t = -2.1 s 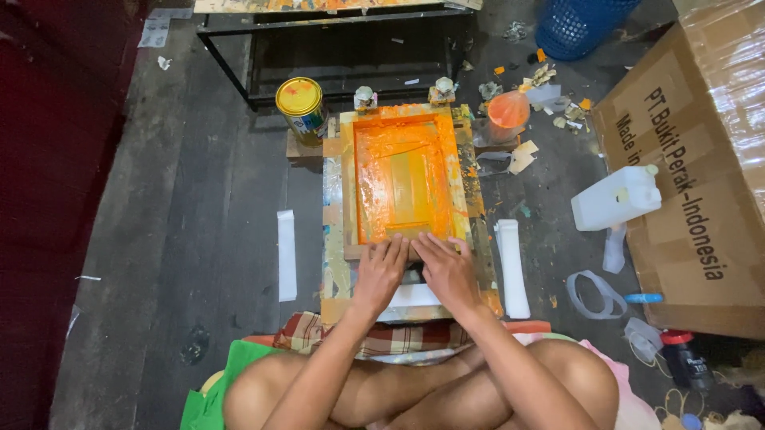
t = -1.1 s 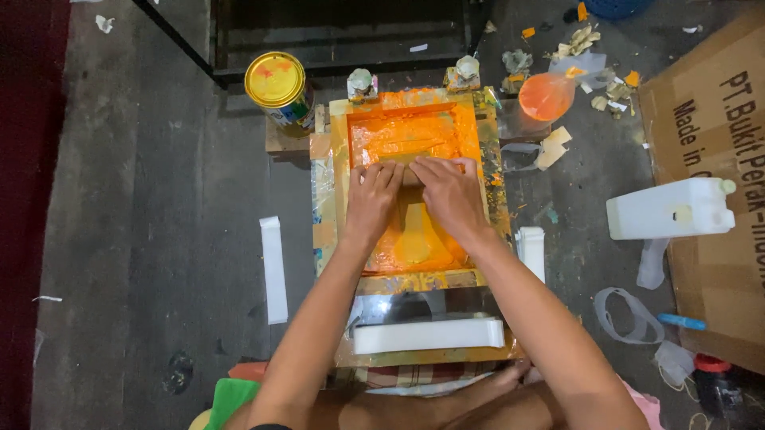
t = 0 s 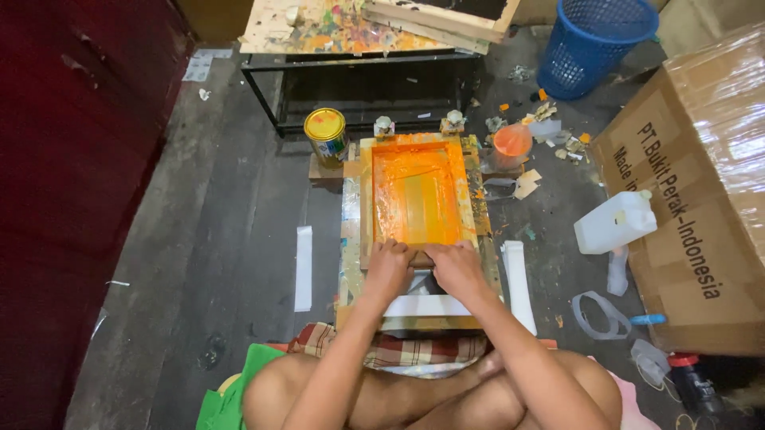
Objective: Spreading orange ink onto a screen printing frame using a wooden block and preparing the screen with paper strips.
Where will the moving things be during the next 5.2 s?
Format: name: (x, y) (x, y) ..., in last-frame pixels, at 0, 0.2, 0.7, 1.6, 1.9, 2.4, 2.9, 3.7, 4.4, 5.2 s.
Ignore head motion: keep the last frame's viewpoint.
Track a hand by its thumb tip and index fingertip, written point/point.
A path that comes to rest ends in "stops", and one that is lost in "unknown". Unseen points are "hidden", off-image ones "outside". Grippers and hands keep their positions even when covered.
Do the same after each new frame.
wooden squeegee block: (420, 254) (421, 255) (421, 254) (421, 251) (421, 251) (421, 251) (421, 251) (419, 244) (416, 173) (421, 238)
left hand: (409, 268)/(413, 254) (411, 265)/(416, 251) (417, 274)/(417, 252) (418, 273)/(416, 249) (418, 273)/(416, 249) (417, 272)/(415, 249) (414, 273)/(415, 250) (409, 244)/(414, 233) (406, 171)/(412, 163) (403, 248)/(412, 240)
right hand: (437, 265)/(426, 252) (436, 263)/(425, 250) (436, 269)/(423, 250) (436, 265)/(423, 250) (436, 265)/(423, 249) (437, 267)/(423, 250) (436, 269)/(424, 250) (435, 252)/(421, 236) (431, 179)/(418, 167) (438, 244)/(426, 233)

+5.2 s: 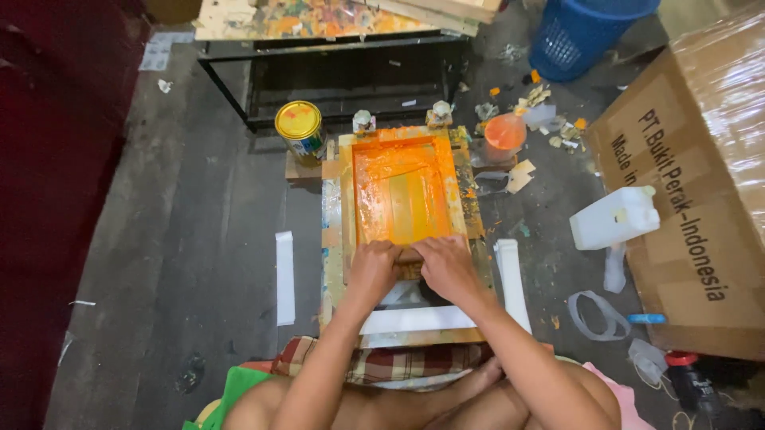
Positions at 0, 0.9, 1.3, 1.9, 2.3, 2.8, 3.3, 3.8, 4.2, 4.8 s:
wooden squeegee block: (409, 253) (410, 268) (409, 266) (409, 266) (410, 267) (409, 268) (411, 270) (409, 269) (403, 224) (400, 189)
left hand: (390, 264)/(399, 255) (405, 293)/(404, 265) (405, 293)/(403, 264) (405, 293)/(403, 263) (405, 294)/(404, 264) (404, 294)/(403, 263) (400, 287)/(405, 265) (401, 278)/(406, 261) (394, 227)/(399, 213) (390, 189)/(395, 178)
right hand: (427, 260)/(413, 249) (428, 287)/(415, 264) (426, 287)/(415, 263) (425, 284)/(414, 263) (425, 284)/(414, 263) (423, 286)/(414, 264) (425, 287)/(414, 266) (425, 278)/(411, 263) (418, 232)/(405, 214) (414, 195)/(403, 181)

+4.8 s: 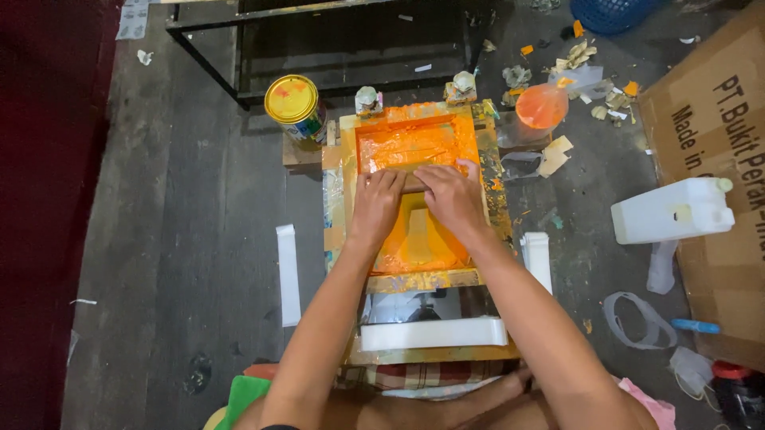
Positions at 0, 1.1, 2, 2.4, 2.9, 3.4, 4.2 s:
wooden squeegee block: (412, 183) (425, 278) (427, 282) stops
left hand: (400, 184)/(406, 170) (410, 288)/(417, 271) (432, 317)/(420, 277) (432, 317)/(420, 276) (432, 316)/(419, 277) (426, 313)/(419, 278) (411, 298)/(421, 279)
right hand: (428, 189)/(416, 173) (452, 293)/(431, 275) (444, 305)/(431, 285) (443, 307)/(430, 286) (441, 307)/(429, 287) (442, 310)/(428, 287) (447, 296)/(431, 276)

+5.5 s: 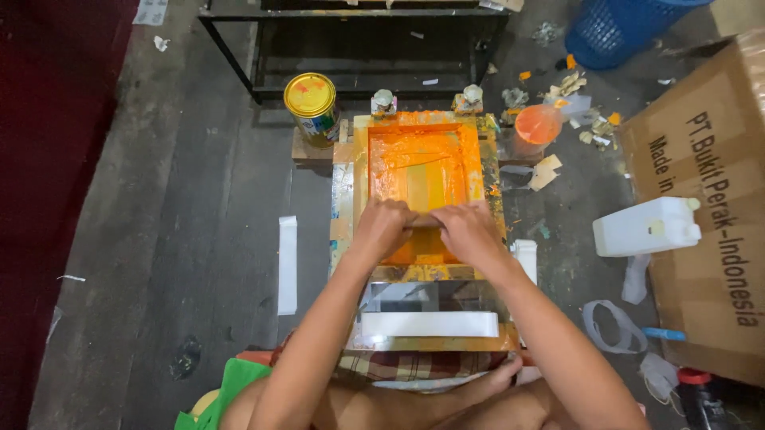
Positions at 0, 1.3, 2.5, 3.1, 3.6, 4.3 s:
wooden squeegee block: (424, 220) (429, 274) (434, 271) (431, 271) (431, 275) (428, 204)
left hand: (407, 229)/(414, 222) (425, 294)/(425, 269) (431, 303)/(428, 265) (425, 303)/(425, 269) (420, 289)/(428, 269) (416, 206)/(423, 193)
right hand: (447, 229)/(432, 218) (449, 294)/(433, 270) (446, 292)/(434, 269) (446, 291)/(434, 268) (446, 292)/(435, 272) (445, 209)/(429, 193)

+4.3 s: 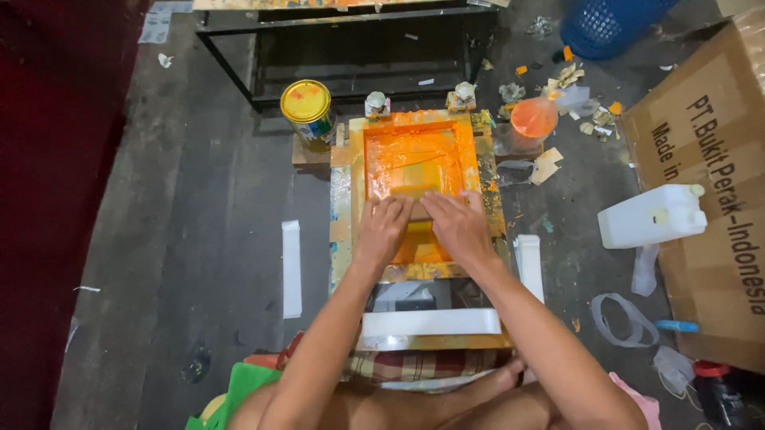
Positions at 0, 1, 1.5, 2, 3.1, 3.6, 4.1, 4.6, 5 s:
wooden squeegee block: (420, 209) (419, 232) (424, 270) (426, 285) (425, 280) stops
left hand: (407, 212)/(413, 199) (400, 236)/(407, 235) (402, 276)/(407, 276) (417, 295)/(421, 279) stops
right hand: (438, 213)/(420, 198) (442, 238)/(426, 229) (449, 281)/(434, 271) (447, 295)/(431, 277) stops

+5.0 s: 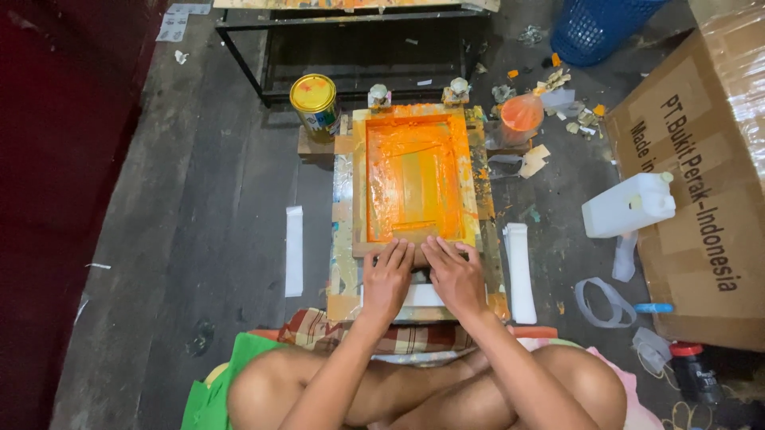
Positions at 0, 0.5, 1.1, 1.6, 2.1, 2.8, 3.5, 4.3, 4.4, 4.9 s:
wooden squeegee block: (418, 248) (419, 235) (413, 165) (416, 196) (420, 246) stops
left hand: (407, 262)/(414, 244) (406, 240)/(414, 225) (402, 166)/(407, 154) (402, 197)/(410, 195) (406, 263)/(410, 249) (419, 269)/(415, 240) stops
right hand: (435, 264)/(423, 245) (435, 244)/(422, 225) (427, 172)/(417, 158) (436, 204)/(421, 191) (442, 253)/(430, 248) (439, 263)/(425, 242) (434, 268)/(425, 241) (434, 266)/(427, 244) (434, 261)/(426, 245) (430, 256)/(424, 245)

